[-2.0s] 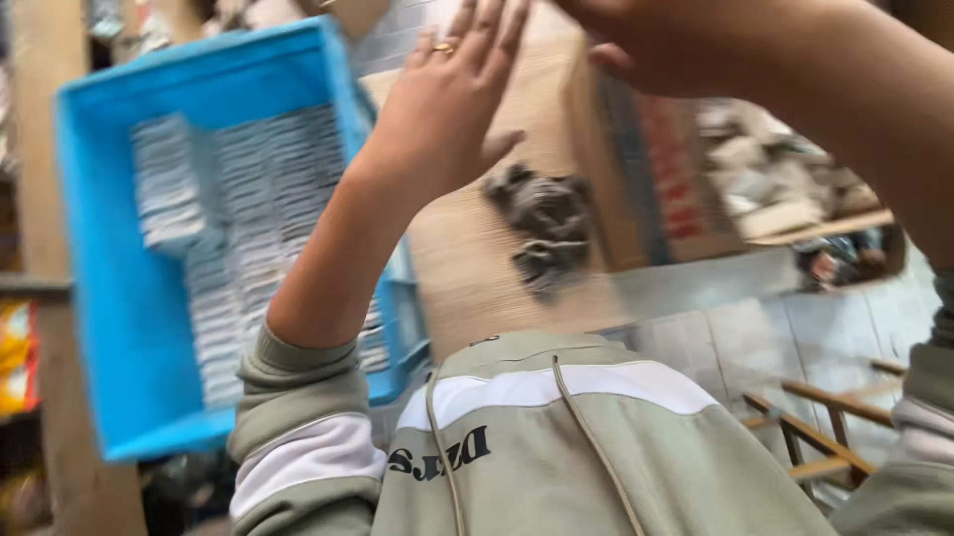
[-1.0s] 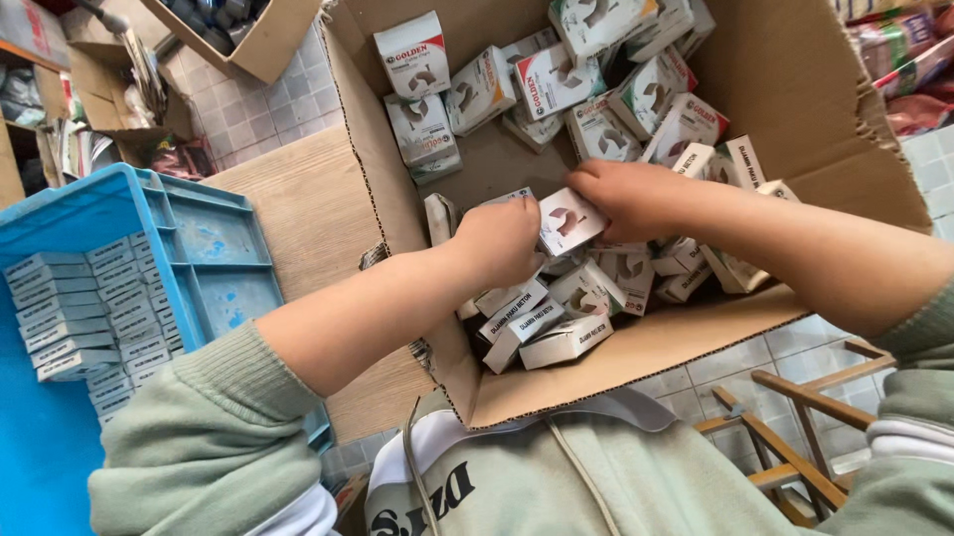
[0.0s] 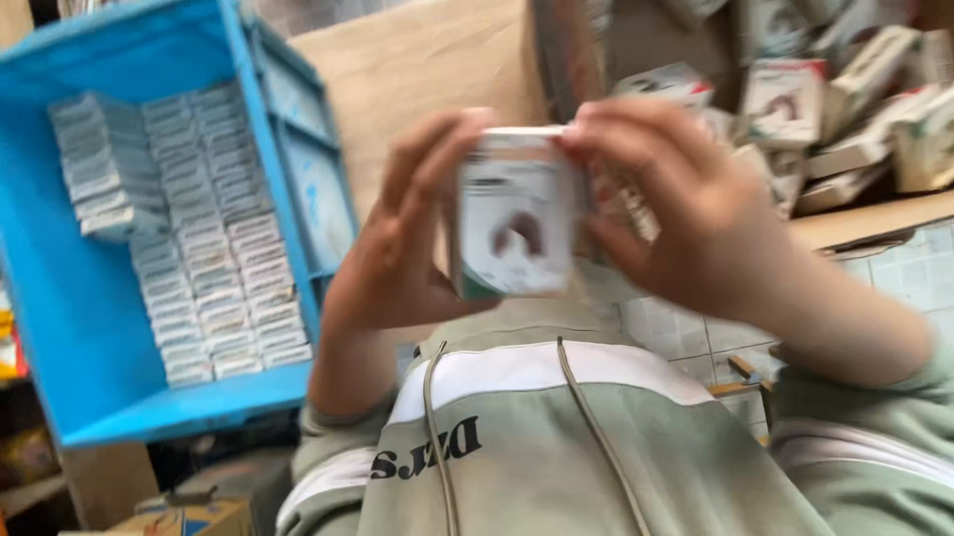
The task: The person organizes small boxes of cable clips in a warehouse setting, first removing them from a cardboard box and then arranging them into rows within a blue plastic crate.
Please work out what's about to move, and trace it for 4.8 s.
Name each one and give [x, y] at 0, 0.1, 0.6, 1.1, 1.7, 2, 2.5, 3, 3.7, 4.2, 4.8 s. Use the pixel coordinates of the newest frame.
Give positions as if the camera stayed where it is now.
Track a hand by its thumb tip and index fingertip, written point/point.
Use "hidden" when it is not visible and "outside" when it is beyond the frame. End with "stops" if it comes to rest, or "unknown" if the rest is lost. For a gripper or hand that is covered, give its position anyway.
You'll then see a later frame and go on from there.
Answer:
white cable clip box with red corner: [516, 216] [436, 218] [439, 264] [441, 265] [442, 263] [443, 263] [441, 257] [436, 252] [434, 250] [435, 247] [434, 261]
gray plaid cloth: [508, 211] [508, 211] [495, 186] [487, 186] [487, 186] [478, 190] [478, 192] [480, 187] stops
left hand: [529, 281]/[476, 140] [455, 273]/[384, 167] [449, 293]/[417, 228] stops
right hand: [588, 204]/[575, 142] [529, 249]/[497, 224] [482, 263]/[472, 222] [430, 287]/[416, 243] [446, 277]/[433, 243] [446, 272]/[428, 263] [441, 333]/[415, 290] [434, 317]/[415, 275] [435, 323]/[409, 292] [441, 315]/[411, 292] [428, 283]/[413, 238]

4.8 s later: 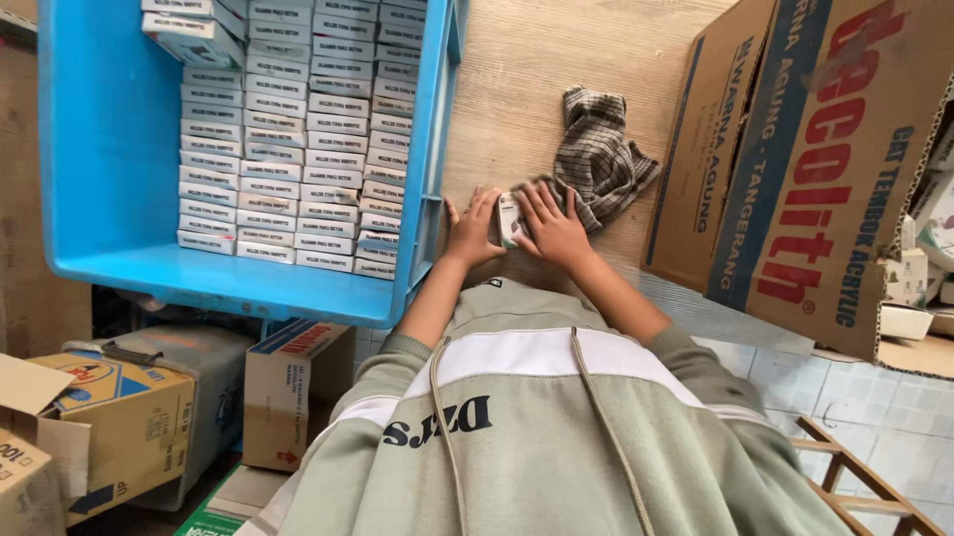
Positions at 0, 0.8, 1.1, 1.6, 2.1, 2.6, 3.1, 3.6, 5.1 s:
white cable clip box with red corner: [511, 219] [529, 219] [533, 215] [530, 217] [534, 215] [525, 219] [521, 211] [522, 209] [545, 201]
gray plaid cloth: [599, 156] [604, 174] [606, 178] [608, 173] [603, 176] [611, 158] [604, 162] [604, 154] [605, 154]
left hand: [513, 261]/[510, 184] [537, 263]/[546, 181] [546, 264]/[552, 174] [549, 254]/[550, 167] [535, 268]/[539, 168] [533, 255]/[527, 181] [523, 253]/[527, 180] [528, 256]/[526, 179] [550, 252]/[566, 168]
right hand: [501, 240]/[505, 187] [582, 213]/[573, 188] [515, 249]/[518, 199] [518, 234]/[516, 194] [602, 207]/[597, 186] [506, 245]/[522, 185] [502, 277]/[493, 224] [513, 259]/[505, 210] [544, 253]/[527, 230]

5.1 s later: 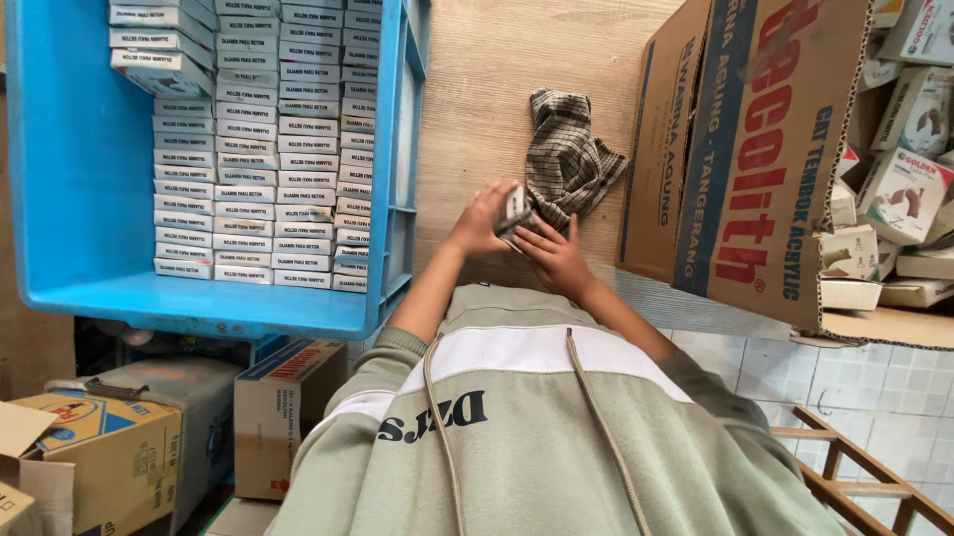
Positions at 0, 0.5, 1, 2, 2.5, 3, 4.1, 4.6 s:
white cable clip box with red corner: [514, 207] [501, 210] [492, 230] [360, 188] [163, 102] [177, 98] [164, 101] [164, 97]
gray plaid cloth: [568, 158] [570, 159] [566, 161] [562, 186] stops
left hand: [524, 256]/[532, 174] [497, 264]/[497, 193] [496, 264]/[493, 195] [386, 253]/[273, 207] [137, 96]/[59, 63] [180, 96]/[129, 84] [149, 90]/[145, 96] [139, 86]/[138, 98]
right hand: [516, 257]/[499, 235] [488, 275]/[477, 232] [483, 254]/[480, 209] [413, 217]/[406, 166] [140, 101]/[161, 103] [150, 87]/[182, 96] [182, 141]/[128, 59] [180, 128]/[146, 47]

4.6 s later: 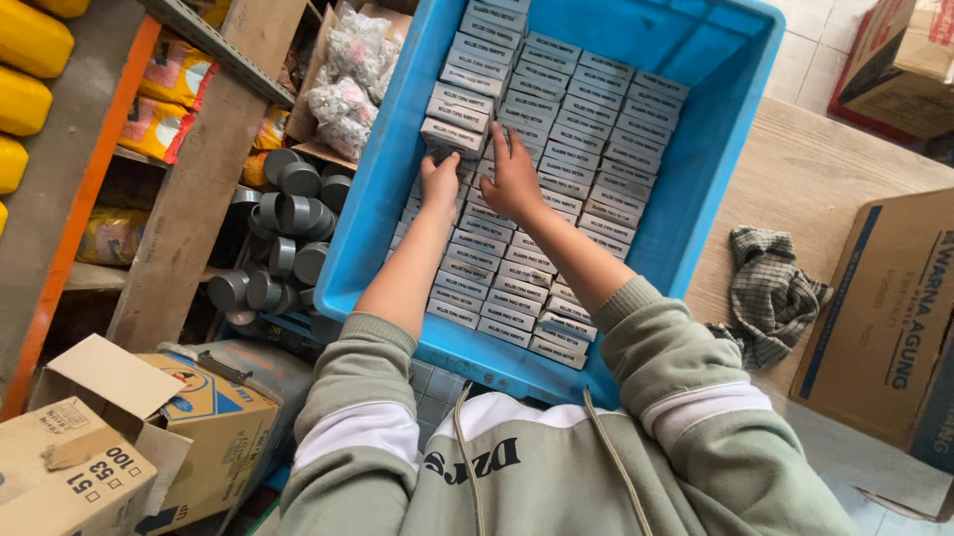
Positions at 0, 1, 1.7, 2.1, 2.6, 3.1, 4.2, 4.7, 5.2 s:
white cable clip box with orange corner: hidden hidden outside outside outside outside [699, 332] [693, 326] [694, 326]
left hand: [463, 133]/[437, 135] outside outside outside outside outside [679, 368]/[693, 304] [667, 365]/[683, 305] [666, 364]/[683, 305]
right hand: [475, 173]/[486, 104] outside outside outside outside outside [689, 375]/[688, 342] [668, 385]/[679, 337] [669, 369]/[664, 332]

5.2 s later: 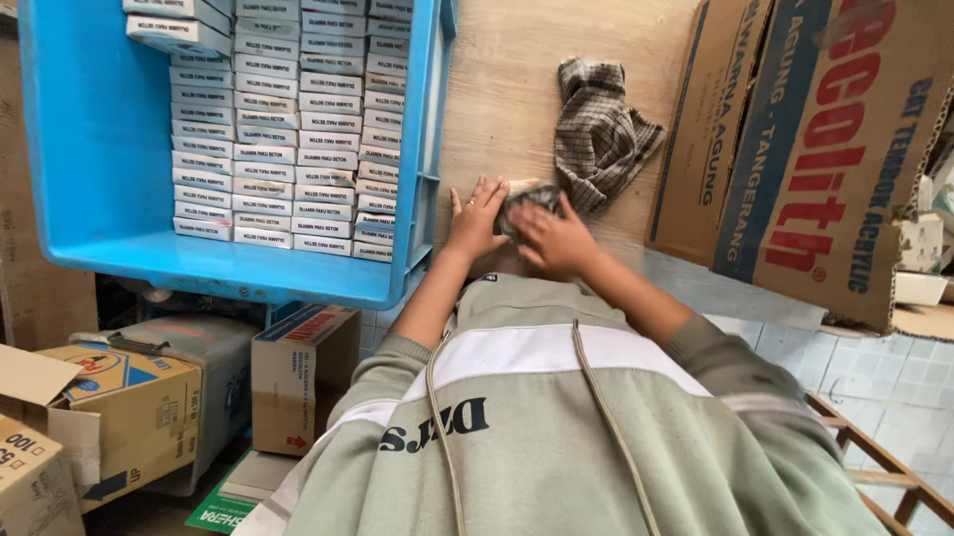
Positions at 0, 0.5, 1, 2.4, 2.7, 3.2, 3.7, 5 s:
right hand: [508, 252]/[497, 214] [499, 233]/[489, 191] [501, 235]/[492, 189] [501, 246]/[496, 199] [496, 247]/[480, 205] [497, 239]/[491, 187] [498, 239]/[487, 192] [501, 238]/[487, 194]

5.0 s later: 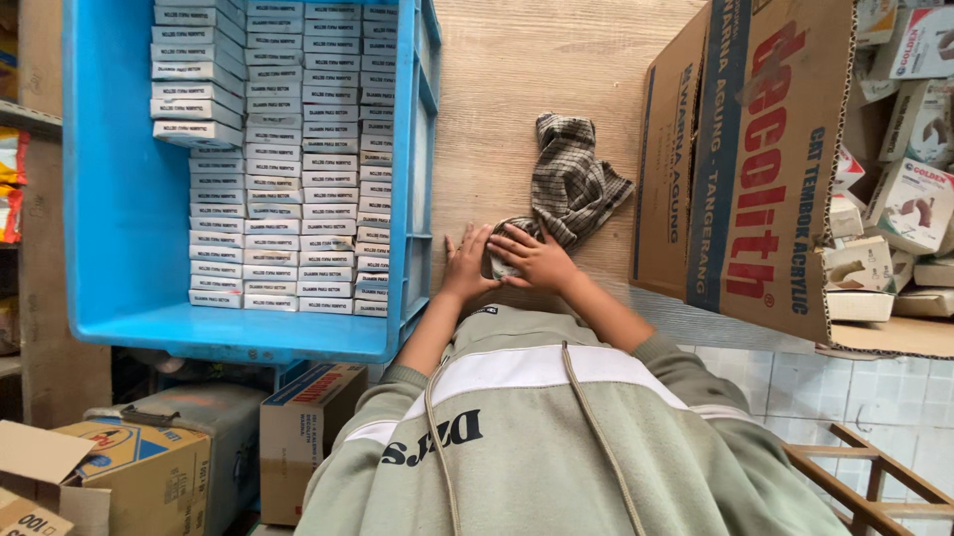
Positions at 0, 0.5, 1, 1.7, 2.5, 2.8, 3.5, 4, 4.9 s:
white cable clip box with orange corner: [501, 256] [519, 247] [516, 249] [521, 239] [511, 249] [503, 248] [502, 236] [497, 241] [503, 248]
left hand: [509, 289]/[501, 218] [525, 287]/[519, 214] [530, 283]/[533, 212] [538, 278]/[533, 206] [513, 291]/[504, 208] [508, 287]/[501, 215] [504, 283]/[494, 219] stops
right hand: [491, 286]/[474, 246] [564, 259]/[552, 233] [511, 306]/[507, 253] [509, 265]/[507, 222] [556, 242]/[545, 229] [495, 297]/[497, 244] [487, 309]/[474, 261] [494, 312]/[476, 272] [521, 294]/[502, 276]

